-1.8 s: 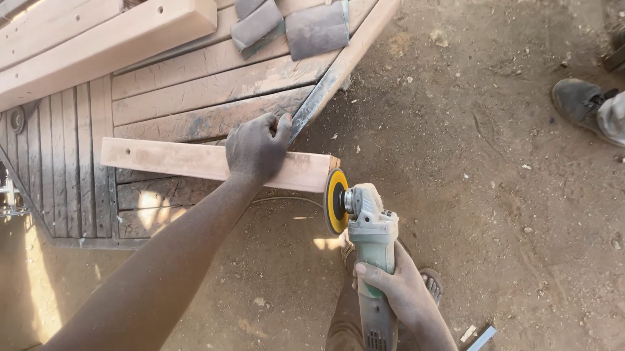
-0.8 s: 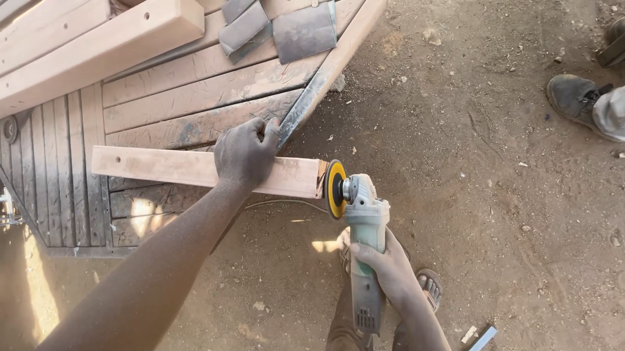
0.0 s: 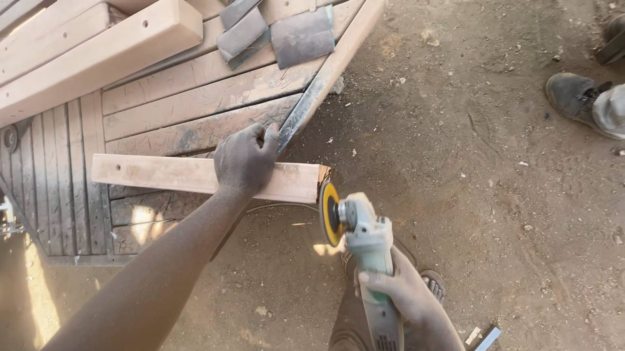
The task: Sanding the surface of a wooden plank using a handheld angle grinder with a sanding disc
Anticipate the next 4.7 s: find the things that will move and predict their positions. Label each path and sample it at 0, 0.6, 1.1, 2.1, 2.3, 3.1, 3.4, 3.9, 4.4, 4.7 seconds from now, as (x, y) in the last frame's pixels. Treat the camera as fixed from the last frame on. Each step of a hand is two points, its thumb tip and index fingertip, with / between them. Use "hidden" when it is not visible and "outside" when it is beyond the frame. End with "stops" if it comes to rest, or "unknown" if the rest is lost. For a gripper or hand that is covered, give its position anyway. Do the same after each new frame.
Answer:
angle grinder with yellow sanding disc: (372, 255) (369, 220) (366, 220) (381, 225) (379, 236) (372, 261) (364, 257) (368, 260) (377, 247) (373, 232)
right hand: (360, 278)/(360, 254) (354, 232)/(360, 221) (348, 236)/(355, 224) (368, 234)/(373, 227) (363, 247)/(369, 236) (359, 273)/(364, 265) (349, 269)/(354, 257) (353, 274)/(357, 258) (363, 257)/(369, 253) (359, 241)/(365, 236)

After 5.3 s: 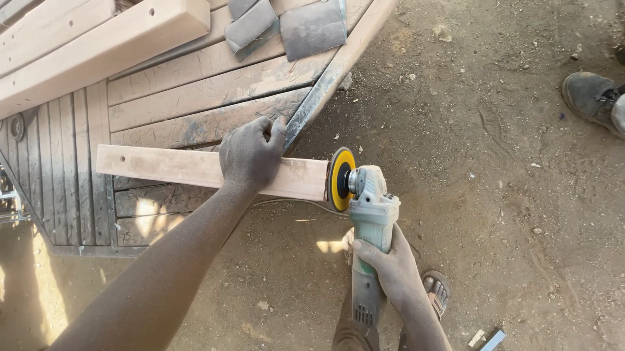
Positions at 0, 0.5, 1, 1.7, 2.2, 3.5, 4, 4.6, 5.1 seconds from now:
angle grinder with yellow sanding disc: (372, 229) (377, 218) (379, 210) (373, 222) (372, 245) (374, 231) (378, 222) (377, 252) (378, 245)
right hand: (354, 242)/(362, 229) (360, 234)/(367, 219) (363, 224)/(368, 211) (357, 231)/(364, 228) (355, 260)/(360, 243) (358, 242)/(365, 234) (361, 235)/(369, 222) (364, 268)/(369, 253) (364, 262)/(368, 246)

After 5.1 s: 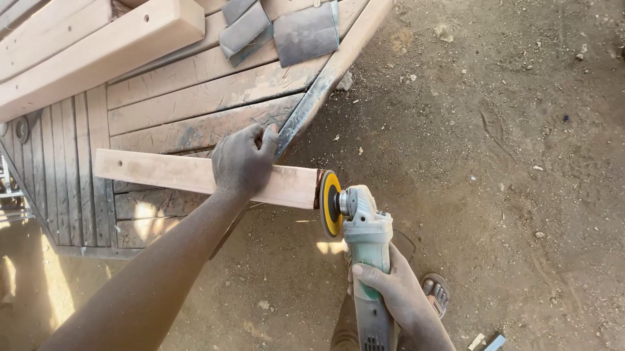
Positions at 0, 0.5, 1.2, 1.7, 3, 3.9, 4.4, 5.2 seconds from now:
short wooden plank with drilled holes: (207, 175) (204, 174) (209, 175) (206, 175) (192, 178) (194, 177) (203, 176) (207, 177)
angle grinder with yellow sanding disc: (369, 251) (372, 260) (372, 249) (365, 227) (409, 239) (388, 191) (374, 171) (391, 191)
left hand: (272, 127)/(265, 153) (270, 126)/(265, 152) (272, 125)/(265, 154) (271, 126)/(263, 153) (268, 123)/(270, 143) (198, 142)/(213, 153) (199, 141)/(212, 149) (203, 141)/(215, 149)
right hand: (354, 268)/(360, 251) (358, 278)/(363, 267) (358, 265)/(364, 255) (349, 243)/(356, 230) (384, 264)/(404, 240) (381, 226)/(389, 191) (367, 205)/(377, 169) (394, 230)/(400, 172)

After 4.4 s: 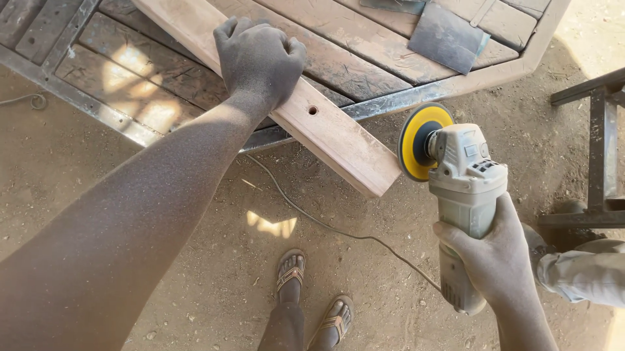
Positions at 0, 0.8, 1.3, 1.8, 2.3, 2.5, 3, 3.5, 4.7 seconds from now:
short wooden plank with drilled holes: (259, 78) (260, 83) (260, 79) (262, 77) (261, 77) (262, 77) (260, 75) (257, 75) (289, 50)
angle grinder with yellow sanding disc: (466, 201) (455, 225) (476, 198) (471, 203) (461, 227) (468, 222) (478, 224) (455, 228) (388, 308)
left hand: (292, 41)/(288, 60) (292, 45)/(289, 62) (292, 44)/(291, 62) (296, 42)/(291, 62) (294, 43)/(291, 60) (293, 43)/(291, 70) (294, 42)/(291, 63) (293, 42)/(289, 62) (396, 69)/(365, 81)
right hand: (440, 226)/(462, 200) (439, 259)/(470, 214) (450, 224)/(489, 218) (445, 232)/(481, 218) (442, 259)/(475, 218) (449, 254)/(480, 229) (452, 258)/(480, 229) (435, 255)/(467, 232) (364, 329)/(392, 295)

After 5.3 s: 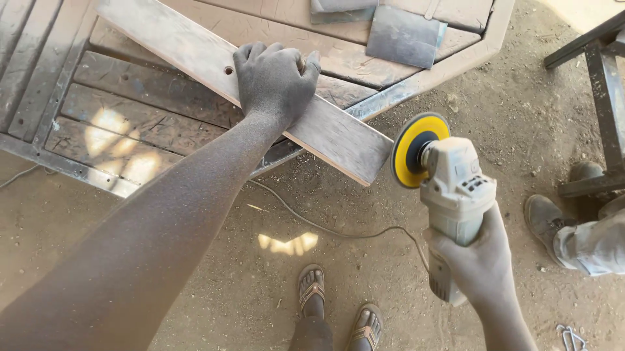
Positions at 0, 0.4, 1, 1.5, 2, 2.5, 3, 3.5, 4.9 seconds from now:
angle grinder with yellow sanding disc: (455, 207) (454, 166) (453, 163) (444, 185) (459, 178) (476, 169) (452, 171) (446, 183) (458, 175)
right hand: (428, 235)/(456, 204) (432, 196)/(450, 165) (432, 194)/(456, 165) (430, 216)/(455, 186) (442, 212)/(474, 190) (449, 198)/(472, 169) (435, 206)/(468, 187) (432, 222)/(465, 193) (436, 203)/(470, 186)

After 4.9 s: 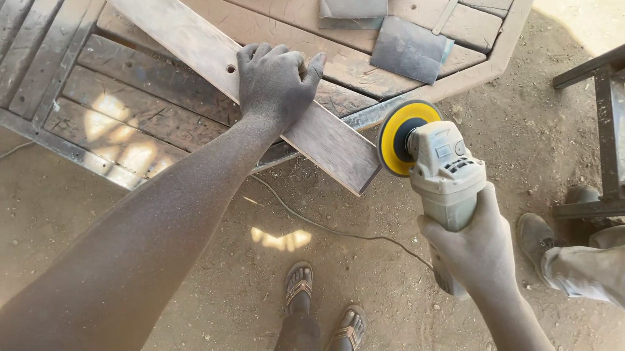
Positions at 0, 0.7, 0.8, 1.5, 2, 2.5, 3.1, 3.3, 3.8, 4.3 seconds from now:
short wooden plank with drilled holes: (244, 81) (244, 81) (244, 82) (244, 80) (245, 81) (244, 80) (246, 77) (246, 75) (249, 75) (263, 73)
angle grinder with yellow sanding disc: (447, 195) (438, 213) (432, 220) (459, 186) (456, 197) (450, 187) (480, 225) (456, 266) (362, 322) (420, 298)
left hand: (325, 56)/(305, 86) (325, 56)/(304, 85) (326, 56)/(306, 85) (323, 54)/(304, 85) (322, 56)/(303, 84) (323, 56)/(303, 85) (323, 51)/(305, 82) (326, 54)/(305, 83) (348, 207)/(374, 140) (330, 54)/(310, 93)
right hand: (423, 220)/(458, 207) (424, 250)/(451, 220) (423, 253)/(451, 225) (435, 214)/(471, 203) (431, 223)/(465, 215) (426, 219)/(466, 205) (452, 246)/(487, 238) (429, 290)/(449, 264) (384, 317)/(407, 292) (392, 310)/(421, 284)

